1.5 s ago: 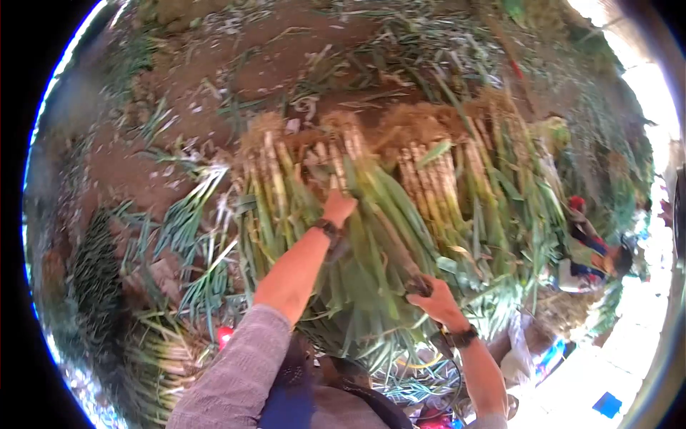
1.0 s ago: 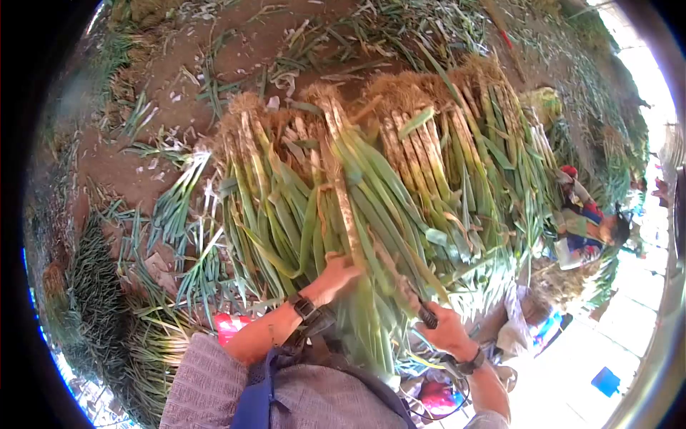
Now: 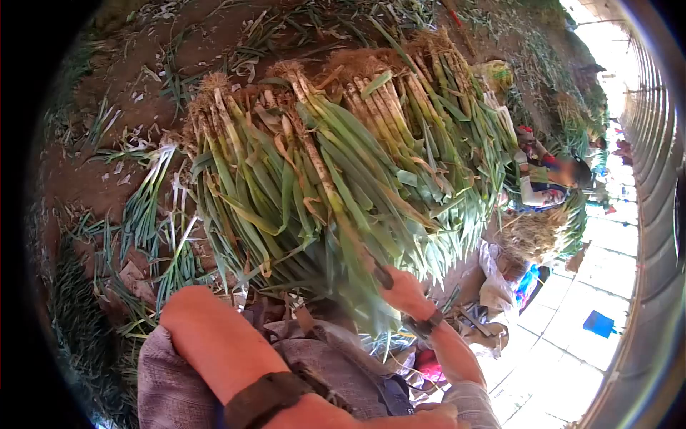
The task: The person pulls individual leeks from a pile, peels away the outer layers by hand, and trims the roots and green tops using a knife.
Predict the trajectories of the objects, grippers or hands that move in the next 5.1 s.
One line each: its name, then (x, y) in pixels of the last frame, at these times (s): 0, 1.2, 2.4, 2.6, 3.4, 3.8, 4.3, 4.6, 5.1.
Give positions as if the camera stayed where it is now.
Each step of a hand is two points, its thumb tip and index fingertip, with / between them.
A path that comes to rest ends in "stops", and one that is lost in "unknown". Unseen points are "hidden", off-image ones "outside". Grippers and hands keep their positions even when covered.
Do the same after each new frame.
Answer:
black-handled knife-like tool: (371, 265) (384, 254) (385, 288) (371, 264) (352, 224) (347, 220) (344, 217) (368, 220) (369, 261)
slender leek: (339, 209) (343, 190) (340, 221) (333, 213) (325, 206) (322, 205) (321, 206) (326, 212) (276, 179)
left hand: outside (329, 180)/(331, 177) (343, 209)/(342, 204) (338, 199)/(337, 198) (330, 203)/(331, 205) (329, 206)/(329, 208) (327, 207)/(326, 210) (329, 203)/(330, 206) (252, 144)/(269, 142)
right hand: (380, 282)/(382, 271) (386, 277)/(389, 261) (391, 306)/(395, 288) (376, 282)/(380, 265) (365, 235)/(363, 231) (362, 236)/(360, 225) (353, 230)/(356, 223) (381, 242)/(382, 225) (380, 284)/(379, 264)

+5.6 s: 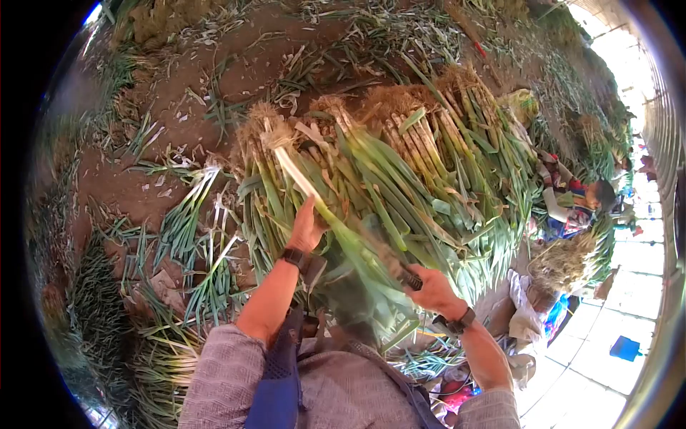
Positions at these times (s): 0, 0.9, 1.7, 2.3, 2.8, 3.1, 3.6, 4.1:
black-handled knife-like tool: (393, 265) (431, 192) (459, 205) (392, 153) (431, 251) (424, 278) (423, 311) (430, 310)
slender leek: (327, 214) (184, 221) hidden hidden hidden hidden hidden hidden
small bunch of leeks: (367, 159) (367, 159) (363, 168) (356, 179) (392, 247) stops
left hand: (311, 190)/(322, 193) (196, 189)/(193, 191) (386, 149)/(347, 144) (377, 164)/(348, 164) (400, 261)/(387, 252) (391, 263)/(385, 256) (401, 258)/(395, 250) (407, 256)/(409, 242)
right hand: (407, 285)/(406, 268) (438, 209)/(440, 202) (461, 218)/(461, 209) (399, 168)/(399, 159) (430, 270)/(431, 259) (422, 297)/(428, 291) (426, 324)/(430, 319) (434, 326)/(436, 319)

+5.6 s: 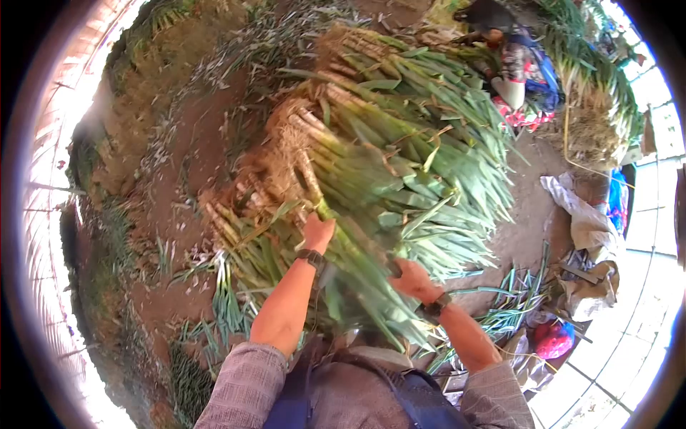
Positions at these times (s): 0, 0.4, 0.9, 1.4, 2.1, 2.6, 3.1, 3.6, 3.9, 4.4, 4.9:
black-handled knife-like tool: (382, 257) (387, 285) (379, 287) (378, 315) (399, 304) (392, 301) (377, 282) (373, 285) (376, 277) (366, 256) (368, 264)
long leek: (330, 227) (331, 239) (324, 246) (319, 251) (332, 250) (329, 251) (324, 248) (318, 247) (322, 238) (313, 233) (299, 229)
left hand: (332, 215)/(322, 214) (324, 224)/(331, 223) (310, 238)/(328, 236) (307, 236)/(312, 241) (317, 222)/(314, 224) (311, 234)/(329, 239) (318, 246)/(327, 243) (303, 239)/(314, 239) (298, 229)/(305, 225) (291, 215)/(296, 214) (282, 223)/(286, 208)
right hand: (390, 274)/(394, 266) (396, 297)/(398, 288) (388, 301)/(390, 290) (384, 332)/(389, 320) (409, 323)/(411, 310) (401, 314)/(405, 306) (388, 295)/(390, 284) (385, 292)/(387, 282) (384, 291)/(387, 278) (371, 269)/(373, 255) (375, 278)/(372, 265)

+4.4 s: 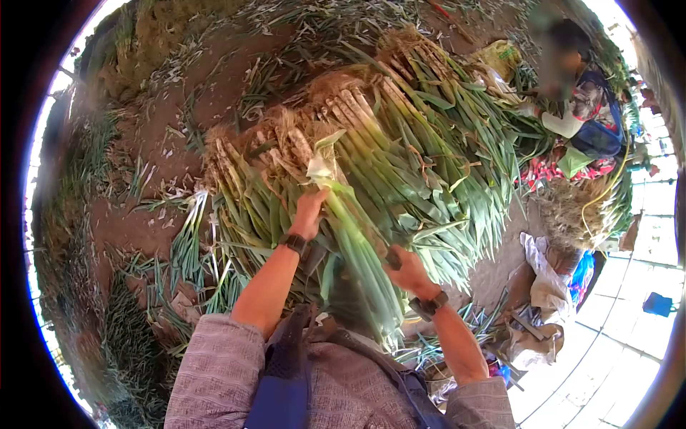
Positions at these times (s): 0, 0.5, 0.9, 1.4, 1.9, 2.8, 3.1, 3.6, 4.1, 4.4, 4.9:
black-handled knife-like tool: (383, 248) (391, 256) (388, 259) (385, 266) (354, 266) (362, 242) (357, 232) (377, 237) (375, 247) (363, 220) (393, 283)
long leek: (339, 209) (339, 201) (334, 204) (319, 225) (317, 238) (298, 254) (291, 255) (250, 236) (80, 282) (163, 278) hidden
left hand: (326, 184)/(326, 185) (327, 189)/(331, 176) (322, 189)/(325, 175) (313, 200)/(312, 192) (332, 227)/(332, 221) (262, 206)/(298, 230) (266, 210)/(293, 241) (199, 195)/(228, 197) (48, 230)/(59, 234) (179, 237)/(176, 231) (330, 206)/(315, 198)
right hand: (384, 261)/(389, 249) (394, 270)/(395, 258) (393, 271)/(394, 257) (388, 277)/(391, 264) (374, 271)/(371, 260) (366, 253)/(368, 237) (361, 246)/(362, 226) (389, 253)/(395, 246) (382, 264)/(386, 254) (368, 236)/(370, 223) (400, 298)/(403, 288)

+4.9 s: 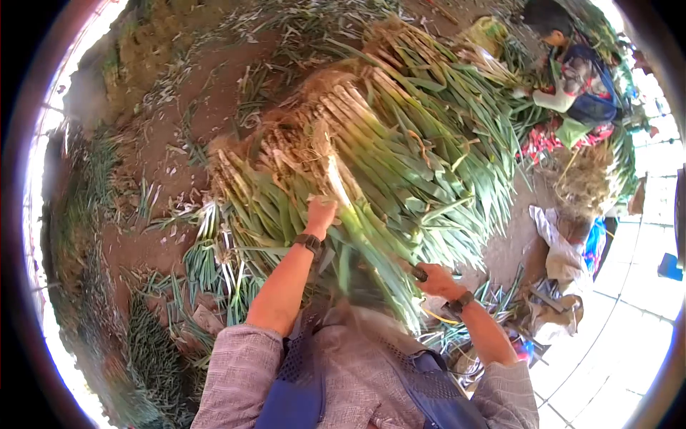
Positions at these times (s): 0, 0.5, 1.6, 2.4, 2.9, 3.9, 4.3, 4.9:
black-handled knife-like tool: (406, 266) (410, 272) (400, 273) (398, 268) (386, 252) (399, 240) (381, 215) (372, 225)
thick leek: (345, 209) (360, 220) (345, 217) (344, 214) (344, 209) (326, 189) (320, 193) (308, 207)
left hand: (337, 199)/(321, 193) (359, 195)/(351, 198) (340, 199)/(350, 205) (343, 210)/(347, 205) (327, 198)/(351, 200) (306, 163)/(323, 159) (316, 175)/(317, 168) (298, 183)/(299, 177)
right hand: (415, 280)/(417, 270) (415, 285)/(418, 277) (410, 282)/(410, 274) (409, 280)/(409, 271) (398, 263)/(396, 255) (408, 250)/(408, 237) (391, 228)/(389, 212) (387, 240)/(389, 226)

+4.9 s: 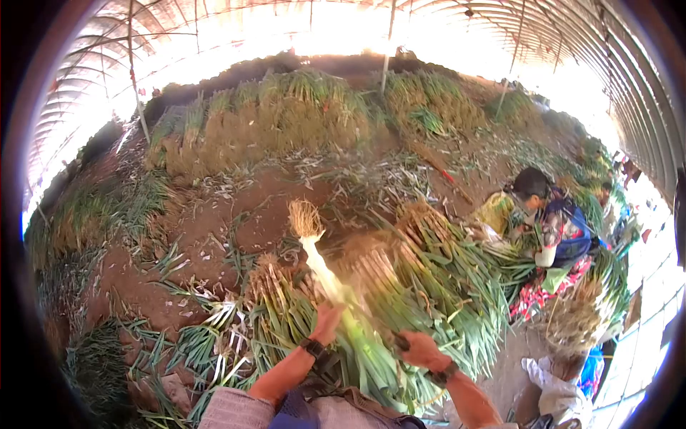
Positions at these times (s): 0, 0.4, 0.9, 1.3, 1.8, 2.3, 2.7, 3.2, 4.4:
black-handled knife-like tool: (388, 335) (396, 353) (394, 357) (393, 354) (387, 334) (381, 306) (367, 298) (358, 291) (360, 316)
thick leek: (347, 316) (350, 317) (342, 310) (348, 305) (337, 304) (337, 309) (333, 306) (330, 311) (334, 323)
left hand: (347, 298)/(346, 297) (354, 297)/(345, 305) (341, 286)/(340, 286) (342, 279)/(341, 288) (324, 272)/(338, 275) (317, 270)/(345, 284) (312, 270)/(342, 284) (309, 270)/(341, 278) (320, 301)/(334, 303)
right hand: (397, 346)/(399, 337) (403, 366)/(406, 355) (399, 373)/(403, 363) (395, 368)/(400, 358) (387, 345)/(392, 335) (386, 318)/(387, 305) (376, 306)/(376, 296) (365, 303)/(362, 291) (363, 329)/(364, 320)

